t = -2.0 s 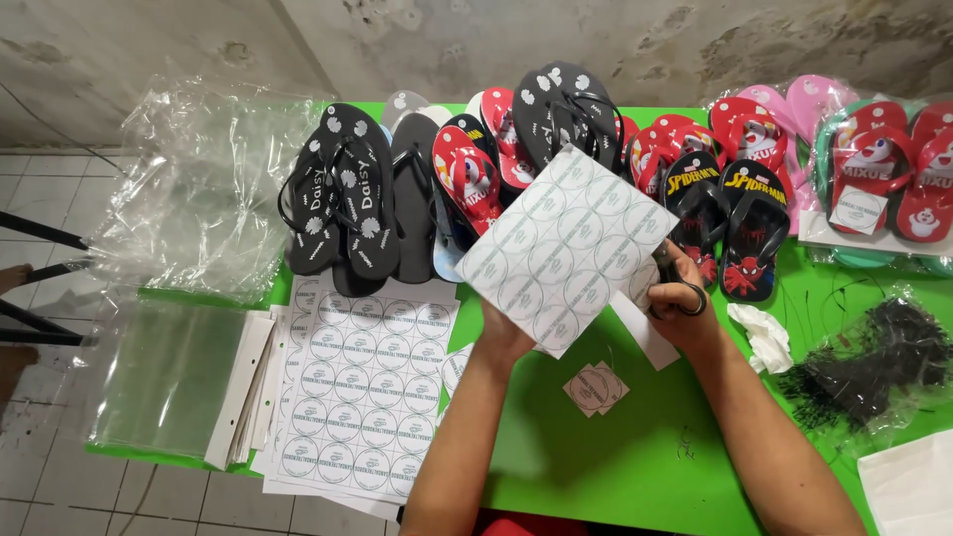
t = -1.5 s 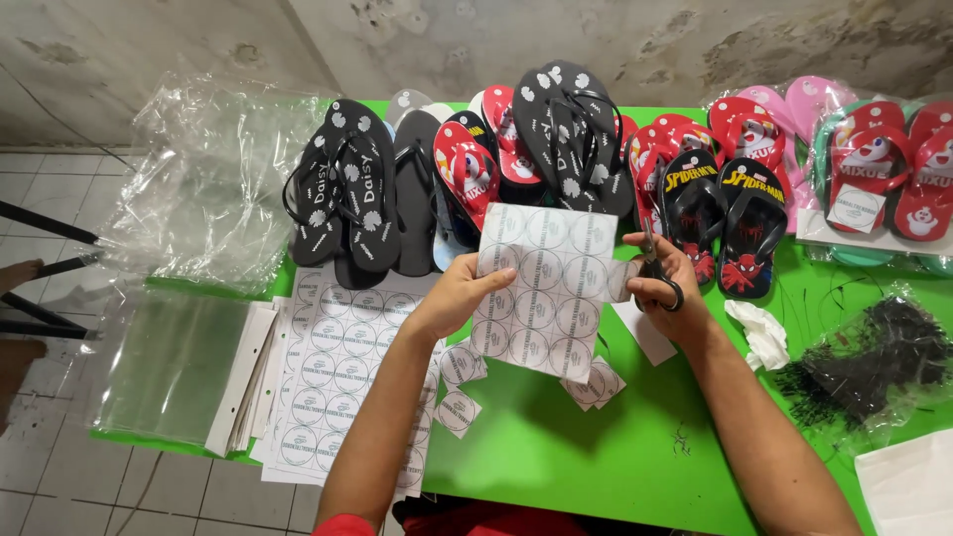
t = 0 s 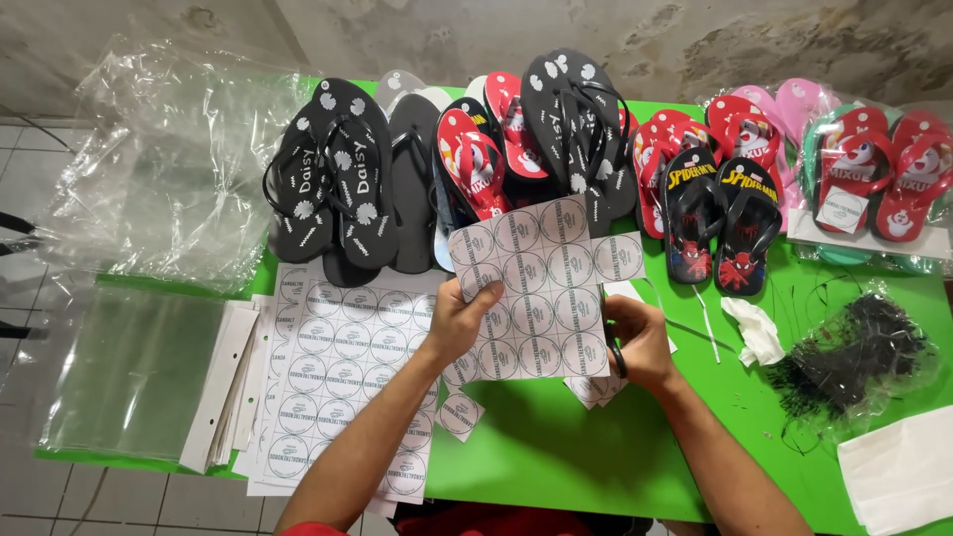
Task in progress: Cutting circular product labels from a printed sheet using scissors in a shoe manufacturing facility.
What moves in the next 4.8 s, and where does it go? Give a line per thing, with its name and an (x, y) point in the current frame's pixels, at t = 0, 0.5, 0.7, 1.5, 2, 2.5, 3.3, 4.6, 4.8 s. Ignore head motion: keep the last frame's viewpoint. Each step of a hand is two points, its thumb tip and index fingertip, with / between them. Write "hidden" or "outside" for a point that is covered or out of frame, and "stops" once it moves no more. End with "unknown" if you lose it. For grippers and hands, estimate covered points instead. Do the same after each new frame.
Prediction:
left hand: (499, 285)/(505, 300) (508, 288)/(513, 306) (510, 286)/(513, 307) (511, 281)/(512, 306) (510, 279)/(505, 306) (519, 284)/(509, 311) stops
right hand: (572, 350)/(583, 313) (576, 345)/(586, 309) (576, 343)/(586, 310) (573, 340)/(582, 305) (570, 340)/(579, 304) (575, 335)/(585, 307) (573, 334)/(584, 299) (575, 334)/(600, 300) (575, 333)/(604, 303)

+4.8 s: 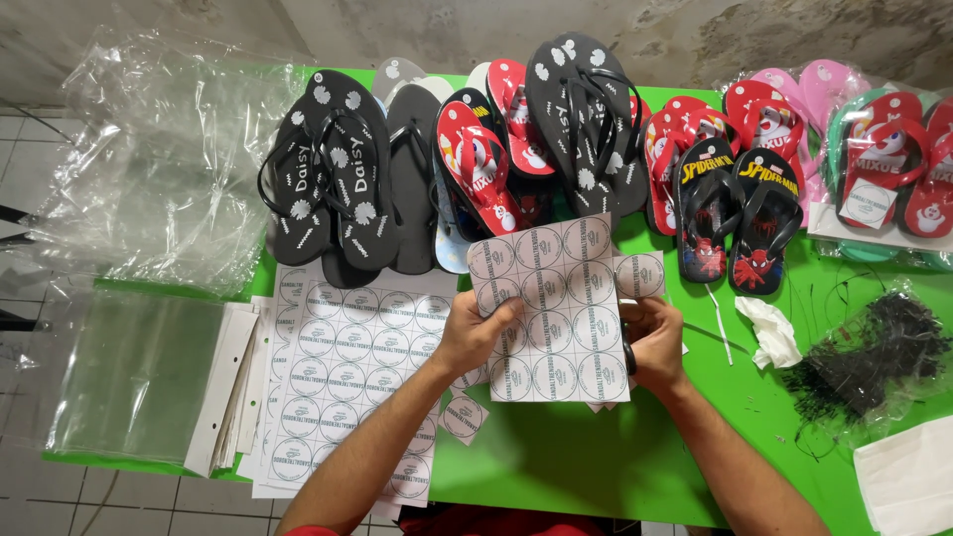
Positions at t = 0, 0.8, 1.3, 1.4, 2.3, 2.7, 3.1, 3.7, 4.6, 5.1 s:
printed sheet of circular labels: (549, 311) (551, 315) (552, 315) (552, 315) (554, 319) (555, 321) (556, 321) (548, 314) (504, 260) (516, 267)
black-handled scissors: (627, 342) (627, 341) (627, 341) (627, 341) (628, 341) (629, 341) (627, 339) (626, 334) (624, 313) (625, 326)
left hand: (525, 297)/(520, 324) (524, 302)/(526, 320) (526, 302)/(525, 321) (527, 301)/(525, 321) (528, 301)/(525, 323) (529, 303)/(525, 322) (527, 305)/(525, 325) (524, 302)/(517, 325) (471, 293)/(471, 295) (513, 310)/(512, 294)
right hand: (582, 342)/(613, 309) (570, 335)/(594, 309) (578, 336)/(602, 308) (578, 337)/(603, 307) (577, 336)/(603, 312) (578, 337)/(604, 308) (576, 331)/(599, 309) (568, 325)/(596, 324) (606, 318)/(602, 303) (588, 330)/(601, 320)

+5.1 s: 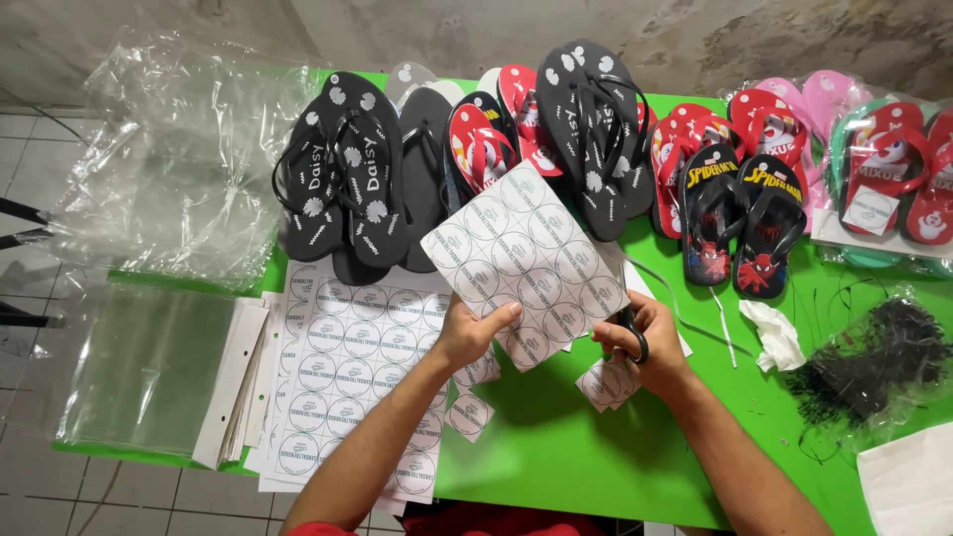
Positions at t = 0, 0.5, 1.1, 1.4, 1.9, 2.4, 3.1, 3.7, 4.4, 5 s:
printed sheet of circular labels: (524, 265) (540, 264) (512, 218) (512, 219) (529, 232) stops
black-handled scissors: (630, 325) (620, 333) (609, 333) (598, 343) stops
left hand: (521, 306)/(520, 291) (545, 335)/(551, 340) (520, 308)/(514, 300) (523, 311)/(520, 305) (538, 315)/(537, 304) stops
right hand: (593, 328)/(607, 318) (581, 336)/(597, 336) (578, 353)/(585, 331) (571, 364)/(575, 343) (566, 366)/(568, 345) (567, 367)/(568, 344) (566, 364)/(569, 345) (565, 365)/(568, 343) (569, 366)/(573, 302) (567, 364)/(573, 303)

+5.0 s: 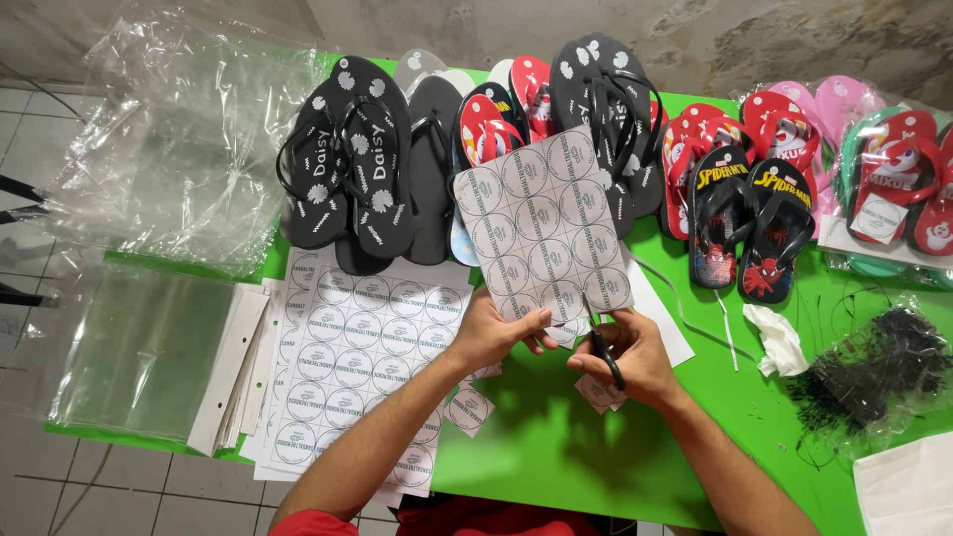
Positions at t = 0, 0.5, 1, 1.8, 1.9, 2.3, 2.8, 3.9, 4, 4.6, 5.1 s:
left hand: (546, 316)/(548, 306) (546, 316)/(547, 307) (552, 318)/(554, 311) (552, 324)/(556, 316) (553, 323)/(556, 316) (552, 321)/(554, 315) (555, 324)/(557, 319) (556, 327)/(557, 322) (556, 327)/(557, 323) (557, 328)/(558, 321) (544, 302)/(545, 302)
right hand: (572, 363)/(580, 301) (571, 363)/(583, 338) (569, 359)/(585, 346) (568, 358)/(584, 347) (568, 358)/(584, 347) (566, 357)/(585, 348) (569, 358)/(586, 349) (569, 356)/(589, 349) (570, 356)/(589, 352) (571, 358)/(588, 357) (581, 361)/(594, 297)

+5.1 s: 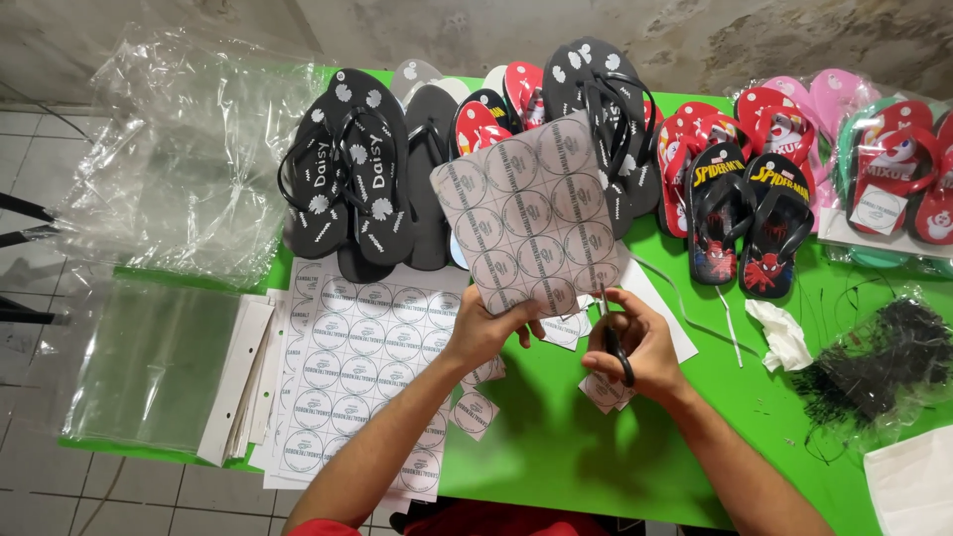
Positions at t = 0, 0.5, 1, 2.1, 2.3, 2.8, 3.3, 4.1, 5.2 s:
printed sheet of circular labels: (529, 216) (615, 284) (603, 284) (574, 249) (579, 246) (568, 237) stops
black-handled scissors: (612, 335) (689, 323) (715, 295) (675, 290) (683, 290) (651, 331) (591, 348) stops
left hand: (542, 304)/(544, 303) (533, 332)/(528, 333) (546, 335)/(541, 328) (530, 298)/(538, 309) (528, 295)/(537, 303) (524, 275)/(535, 291) (519, 291)/(527, 318) (532, 297)/(517, 339) (531, 297)/(521, 338)
right hand: (582, 361)/(593, 298) (680, 290)/(684, 278) (683, 276)/(712, 263) (638, 292)/(665, 268) (646, 287)/(675, 267) (614, 338)/(643, 299) (567, 378)/(561, 339) (571, 386)/(571, 330) (572, 385)/(572, 333)

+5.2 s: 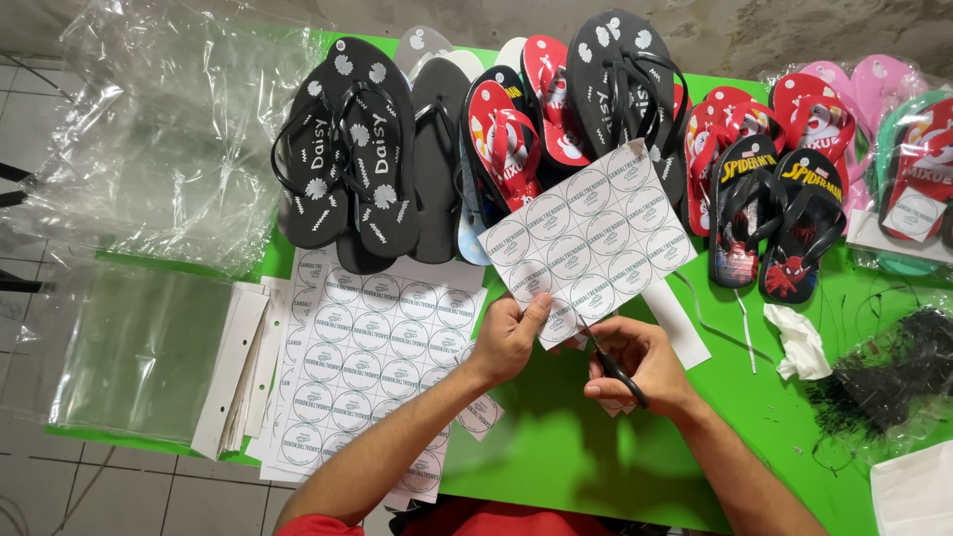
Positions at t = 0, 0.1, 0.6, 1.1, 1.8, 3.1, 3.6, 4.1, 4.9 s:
left hand: (545, 300)/(533, 344) (545, 300)/(533, 344) (544, 301)/(531, 345) (544, 302)/(533, 345) (542, 298)/(544, 339) (547, 294)/(545, 327) (546, 296)/(541, 328) (548, 301)/(546, 338) (552, 305)/(548, 336)

